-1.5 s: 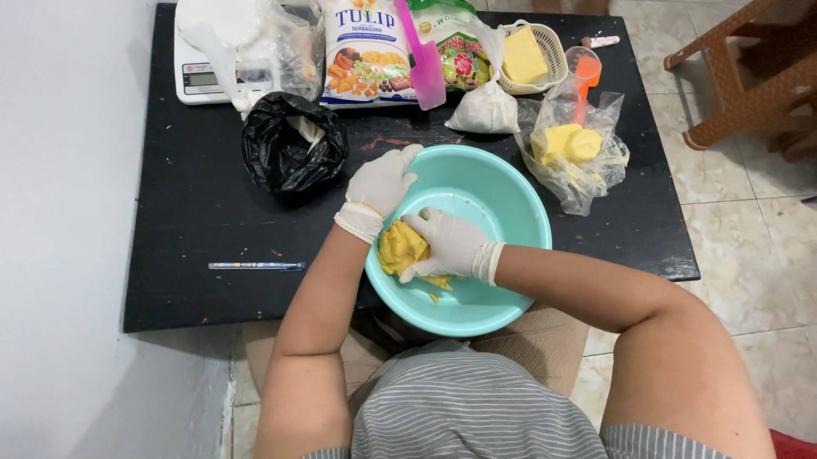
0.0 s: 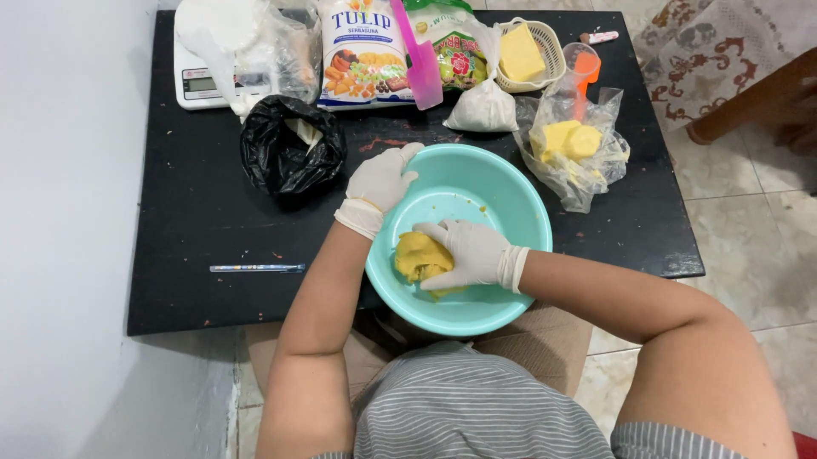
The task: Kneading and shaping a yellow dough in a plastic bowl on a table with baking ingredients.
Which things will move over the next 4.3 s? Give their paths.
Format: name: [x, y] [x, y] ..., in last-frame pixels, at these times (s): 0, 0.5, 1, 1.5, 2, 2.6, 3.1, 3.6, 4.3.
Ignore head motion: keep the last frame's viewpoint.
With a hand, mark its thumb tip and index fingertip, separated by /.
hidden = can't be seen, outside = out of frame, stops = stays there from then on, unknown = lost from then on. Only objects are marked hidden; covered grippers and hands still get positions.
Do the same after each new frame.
yellow dough: [426, 260] [431, 246] [426, 240] [422, 219] [447, 223] [451, 249] [434, 260] [438, 251] [440, 218]
right hand: [421, 290]/[415, 228] [414, 211]/[442, 227] [418, 263]/[420, 210] [412, 243]/[410, 208] [431, 218]/[432, 192] [471, 258]/[440, 207] [438, 256]/[428, 254] [412, 258]/[420, 226] [441, 263]/[417, 213]

